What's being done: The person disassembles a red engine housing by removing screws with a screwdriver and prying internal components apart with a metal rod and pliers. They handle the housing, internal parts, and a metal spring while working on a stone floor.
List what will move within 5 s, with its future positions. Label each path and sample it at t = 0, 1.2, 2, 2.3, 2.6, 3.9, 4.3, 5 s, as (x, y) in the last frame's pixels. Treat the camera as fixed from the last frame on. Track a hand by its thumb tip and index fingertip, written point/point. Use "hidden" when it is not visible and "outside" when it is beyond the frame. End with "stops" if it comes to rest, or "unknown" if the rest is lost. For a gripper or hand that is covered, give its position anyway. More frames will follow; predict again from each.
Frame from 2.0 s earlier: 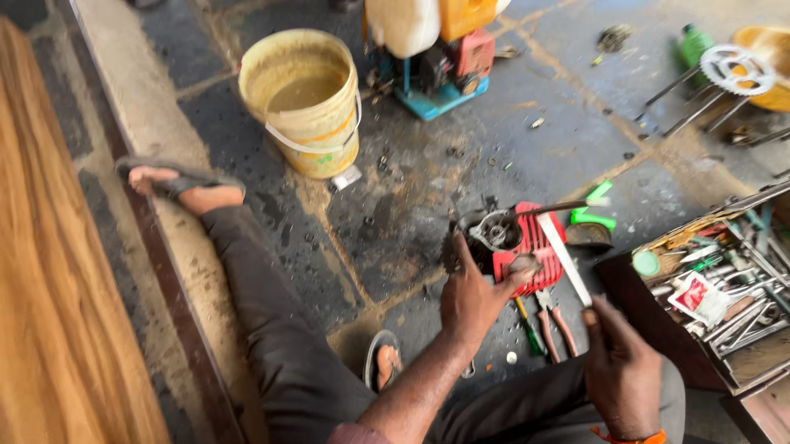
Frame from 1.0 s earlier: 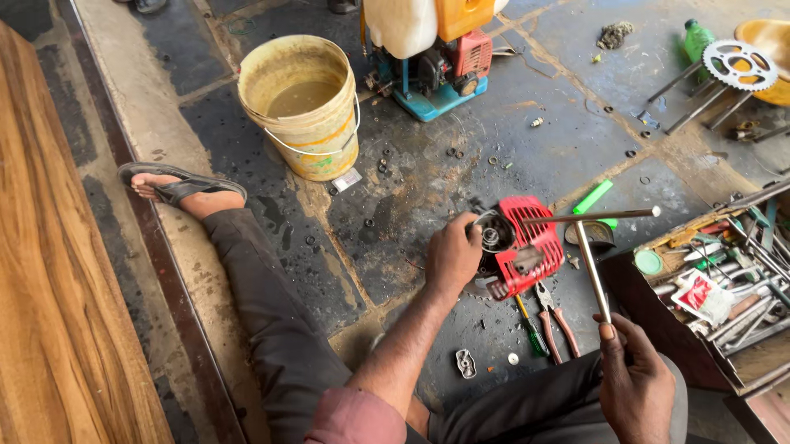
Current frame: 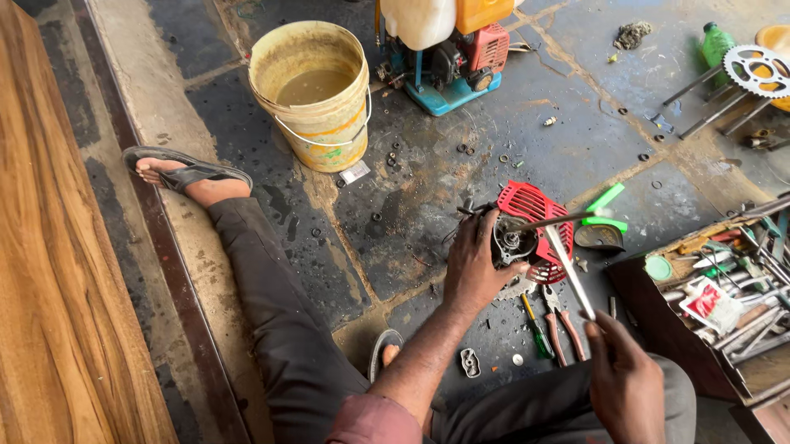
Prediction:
metal T-handle socket wrench: (563, 254) (586, 257) (623, 259) (606, 265) (619, 265) (572, 260) (573, 249) (585, 255)
left hand: (529, 271)/(493, 206) (525, 263)/(486, 215) stops
right hand: (600, 329)/(606, 314) (601, 337)/(608, 321) (623, 353)/(628, 337) (615, 352)/(617, 336) (631, 354)/(635, 331) (638, 331)/(639, 310) (638, 324)/(641, 301) (640, 337)/(646, 313)

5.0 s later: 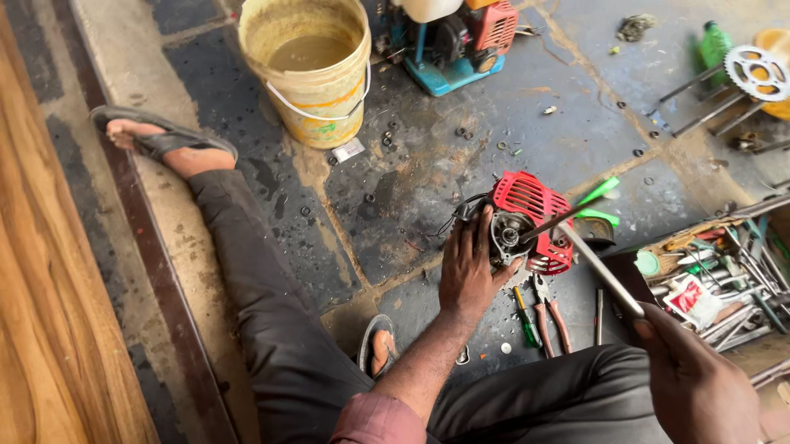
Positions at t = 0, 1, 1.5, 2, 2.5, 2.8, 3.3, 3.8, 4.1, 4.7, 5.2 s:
small engine with red housing: (520, 224) (501, 237) (499, 231) (503, 228) (517, 234) stops
metal T-handle socket wrench: (585, 252) (558, 268) (592, 273) (590, 256) (560, 267) (559, 265) (564, 261) (557, 268) (573, 272) (603, 277) (581, 287)
left hand: (524, 263)/(484, 210) (503, 273)/(466, 221) (499, 271)/(462, 219) (502, 266)/(458, 218) (517, 270)/(477, 218) (515, 269)/(476, 218) (514, 271)/(475, 218) (513, 270)/(475, 219) (512, 271)/(474, 220) (509, 267)/(471, 215) (520, 275)/(474, 221)
right hand: (637, 335)/(644, 311) (597, 349)/(585, 344) (592, 343)/(579, 360) (605, 342)/(594, 327) (615, 339)/(621, 313) (614, 338)/(620, 312) (614, 332)/(620, 311) (598, 340)/(604, 323) (600, 348)/(594, 335) (597, 357)/(574, 346) (575, 356)/(554, 358)

